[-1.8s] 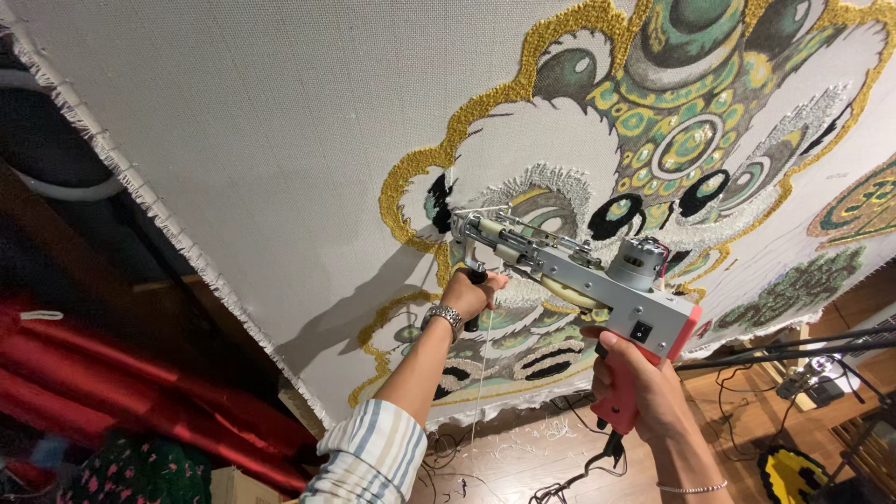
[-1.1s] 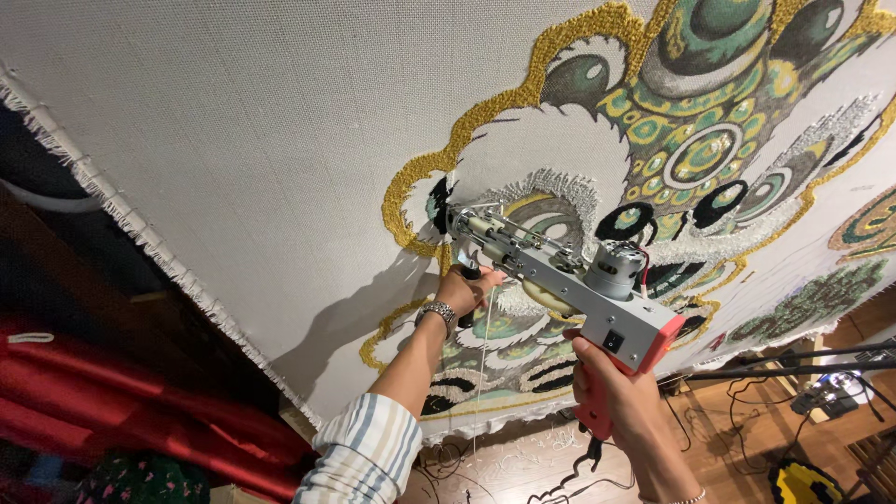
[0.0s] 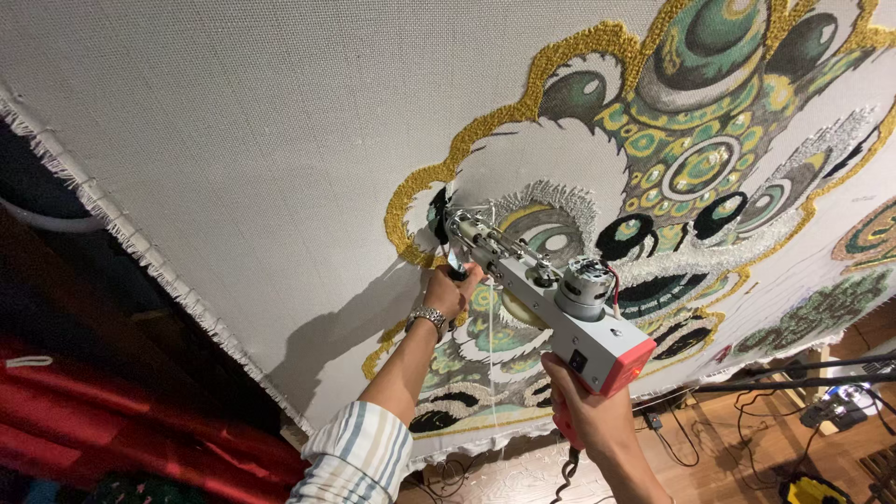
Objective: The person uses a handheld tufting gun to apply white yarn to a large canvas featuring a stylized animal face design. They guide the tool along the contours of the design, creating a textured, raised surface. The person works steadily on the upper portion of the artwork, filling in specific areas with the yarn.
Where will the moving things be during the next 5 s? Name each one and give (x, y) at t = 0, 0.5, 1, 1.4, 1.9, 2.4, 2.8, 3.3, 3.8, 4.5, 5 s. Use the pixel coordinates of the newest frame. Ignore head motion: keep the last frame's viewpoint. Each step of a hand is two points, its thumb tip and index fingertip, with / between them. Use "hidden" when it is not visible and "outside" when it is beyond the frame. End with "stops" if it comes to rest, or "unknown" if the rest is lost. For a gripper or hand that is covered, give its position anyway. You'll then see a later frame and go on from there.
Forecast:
grey and red tufting gun: (557, 314) (563, 311) (565, 309) (567, 308) (603, 307) (639, 318) (616, 322) (607, 316) (589, 308) (560, 315) (561, 307)
white yarn strand: (491, 357) (483, 352) (470, 353) (465, 354) (506, 370) (510, 385) (497, 388) (492, 386) (493, 379) (483, 356) (487, 352)
left hand: (481, 271)/(475, 289) (482, 266)/(476, 277) (481, 263)/(478, 269) (483, 259)/(480, 269) (508, 285)/(507, 277) (527, 298)/(529, 306) (515, 312)/(516, 317) (508, 314)/(510, 316) (508, 297)/(503, 300) (477, 276)/(472, 285) (485, 267)/(475, 272)
right hand: (548, 362)/(551, 376) (553, 358)/(556, 370) (556, 356)/(559, 367) (557, 353)/(562, 366) (618, 367)/(595, 359) (660, 388)/(626, 375) (635, 384)/(609, 376) (621, 375)/(596, 368) (598, 364)/(583, 360) (552, 360)/(557, 374) (554, 354)/(557, 365)

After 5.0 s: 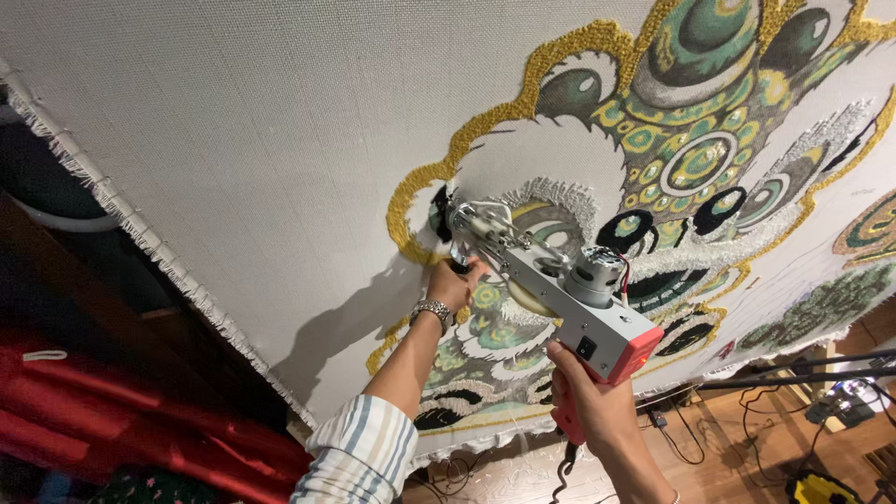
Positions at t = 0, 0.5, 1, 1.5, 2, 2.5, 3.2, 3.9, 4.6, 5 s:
grey and red tufting gun: (561, 304) (563, 302) (566, 301) (568, 303) (582, 302) (614, 317) (619, 332) (609, 328) (600, 321) (562, 322)
white yarn strand: (489, 350) (534, 347) (515, 350) (502, 350) (507, 355) (503, 376) (511, 390) (499, 390) (501, 387) (492, 369)
left hand: (487, 266)/(476, 270) (482, 260)/(480, 268) (485, 258)/(484, 270) (481, 260)/(479, 277) (499, 270)/(494, 259) (519, 290)/(521, 287) (526, 307)/(525, 310) (512, 313)/(516, 318) (518, 305)/(508, 308) (496, 286)/(491, 292)
right hand: (554, 349)/(558, 360) (556, 346)/(557, 358) (557, 346)/(562, 357) (558, 347)/(564, 360) (579, 353)/(574, 356) (636, 381)/(618, 367) (638, 395)/(612, 382) (624, 389)/(600, 378) (609, 378)/(589, 373) (555, 366)/(559, 376)

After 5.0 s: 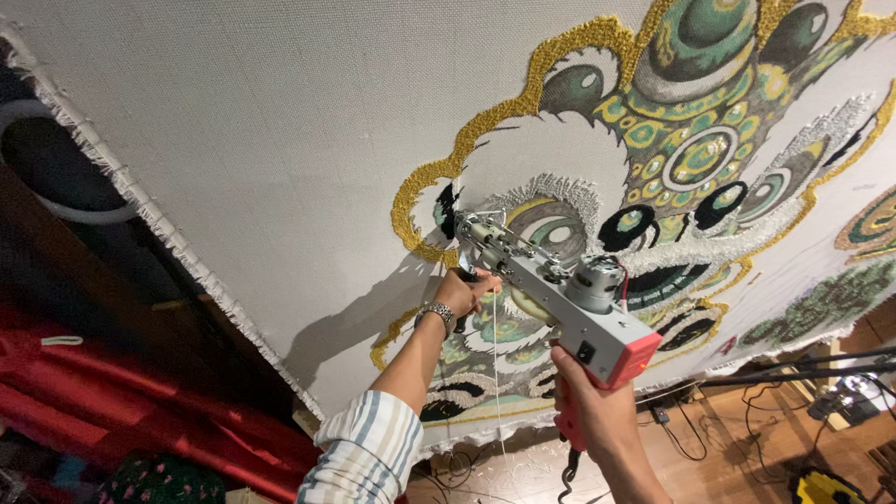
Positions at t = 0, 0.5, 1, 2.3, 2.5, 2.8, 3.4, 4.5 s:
grey and red tufting gun: (564, 312) (560, 310) (561, 309) (562, 291) (565, 289) (563, 287) (565, 283) (571, 275)
white yarn strand: (496, 358) (499, 353) (517, 350) (536, 358) (518, 349) (539, 349) stops
left hand: (500, 278)/(495, 284) (487, 269)/(486, 280) (484, 267)/(481, 278) (486, 252)/(486, 255) (487, 250)/(491, 264) (485, 246)/(490, 255) (485, 243)/(487, 246) (489, 231)/(488, 231)
right hand: (557, 351)/(561, 362) (550, 350)/(552, 366) (551, 349)/(551, 360) (558, 336)/(563, 351) (560, 334)/(564, 347) (557, 332)/(562, 348) (559, 329)/(562, 341) (565, 323)/(564, 333)

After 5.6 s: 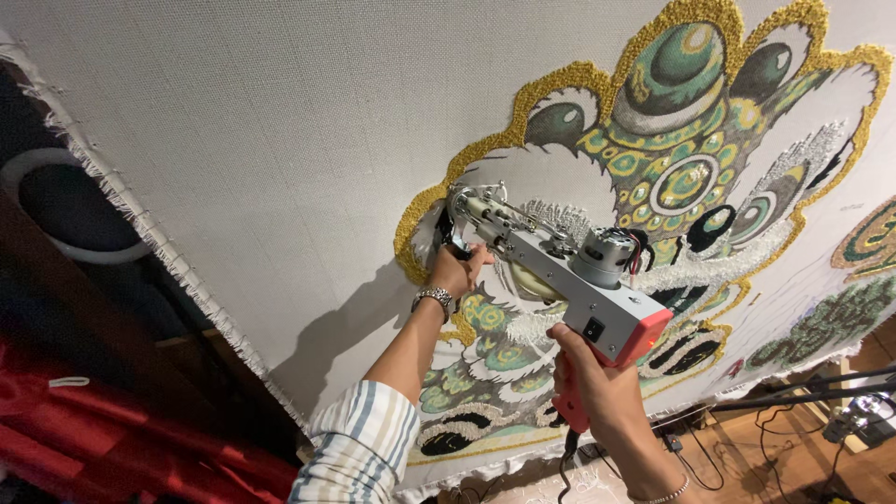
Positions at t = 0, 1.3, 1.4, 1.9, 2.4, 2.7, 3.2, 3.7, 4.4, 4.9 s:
grey and red tufting gun: (568, 284) (574, 280) (573, 279) (575, 281) (633, 286) (638, 298) (637, 320) (656, 321) (604, 274) (594, 309)
white yarn strand: (532, 350) (536, 344) (540, 346) (535, 350) (549, 365) (551, 374) (539, 394) (541, 401) (622, 404) (878, 456)
left hand: (484, 245)/(485, 260) (486, 239)/(488, 247) (484, 241)/(488, 246) (490, 248)/(488, 245) (539, 272)/(531, 269) (545, 283)/(534, 282) (539, 321)/(536, 317) (538, 316)/(547, 318) (492, 278)/(495, 285) (494, 314)/(496, 307)
right hand: (561, 331)/(554, 342) (564, 327)/(561, 341) (563, 327)/(562, 342) (571, 332)/(570, 342) (654, 343)/(626, 335) (660, 357)/(629, 347) (665, 375)/(636, 367) (779, 406)/(688, 354) outside outside/(868, 321)

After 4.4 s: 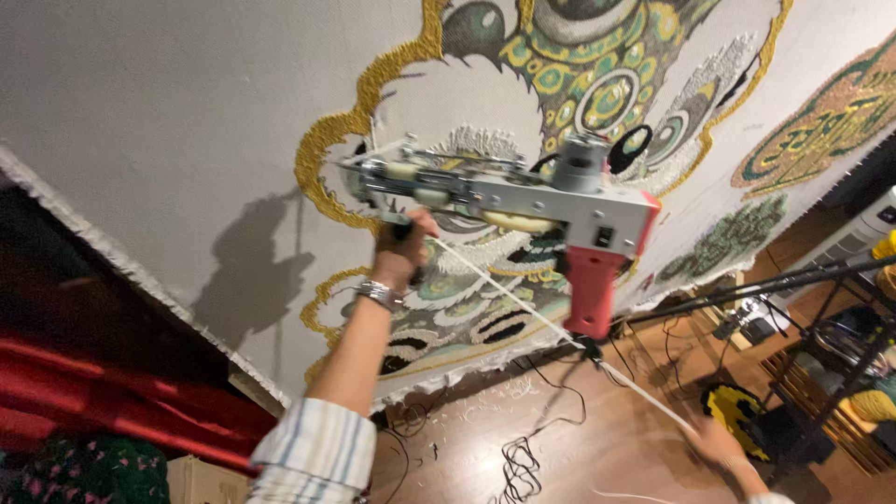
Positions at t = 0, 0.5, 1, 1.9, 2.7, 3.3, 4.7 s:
grey and red tufting gun: (539, 206) (531, 241) (531, 288) (583, 247) (593, 261) (560, 273) (526, 263)
white yarn strand: (560, 329) (763, 349) (760, 165) (471, 333) (474, 351) (443, 350) (441, 343)
left hand: (429, 216)/(433, 223) (434, 253)/(436, 246) (433, 278)/(428, 282) (471, 250)/(474, 249) (484, 261)/(481, 267) (467, 261)/(464, 266) (445, 253)/(440, 259)
right hand: (671, 414)/(679, 437) (793, 224)/(765, 235) (761, 117)/(748, 135) (620, 279)/(590, 291) (616, 301)/(591, 313) (576, 312)/(566, 321) (528, 302)/(536, 303)

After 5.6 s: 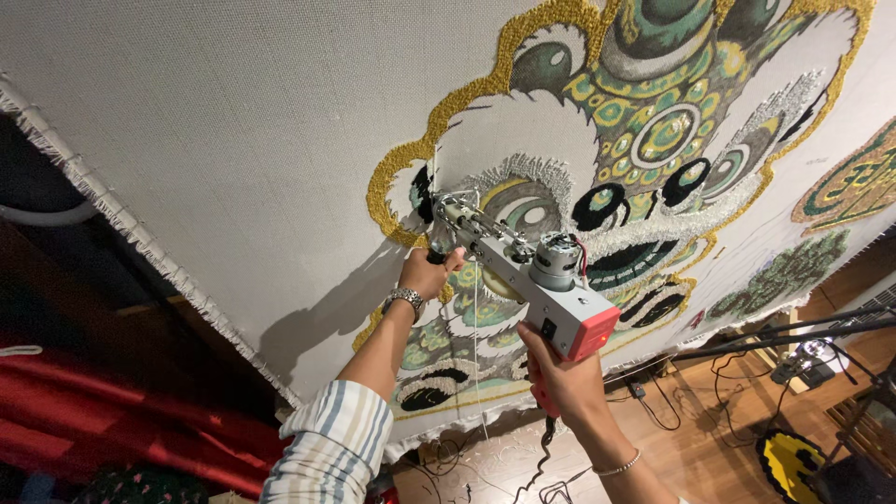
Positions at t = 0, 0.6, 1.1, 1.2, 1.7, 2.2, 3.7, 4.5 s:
grey and red tufting gun: (532, 287) (536, 285) (540, 278) (538, 276) (542, 269) (544, 260) (555, 237) (568, 241)
white yarn strand: (476, 347) (491, 342) (471, 336) (469, 337) (485, 329) (471, 326) (508, 301) (524, 305)
left hand: (463, 251)/(457, 269) (466, 247)/(461, 270) (466, 241)/(461, 260) (466, 240)/(461, 256) (465, 228)/(461, 250) (467, 221)/(463, 241) (469, 196)/(465, 217) (487, 204)/(474, 202)
right hand: (522, 331)/(525, 340) (527, 328)/(533, 344) (532, 323)/(537, 338) (531, 319)/(535, 334) (533, 310)/(536, 320) (537, 302)/(537, 312) (547, 279)/(544, 294) (561, 286)/(553, 289)

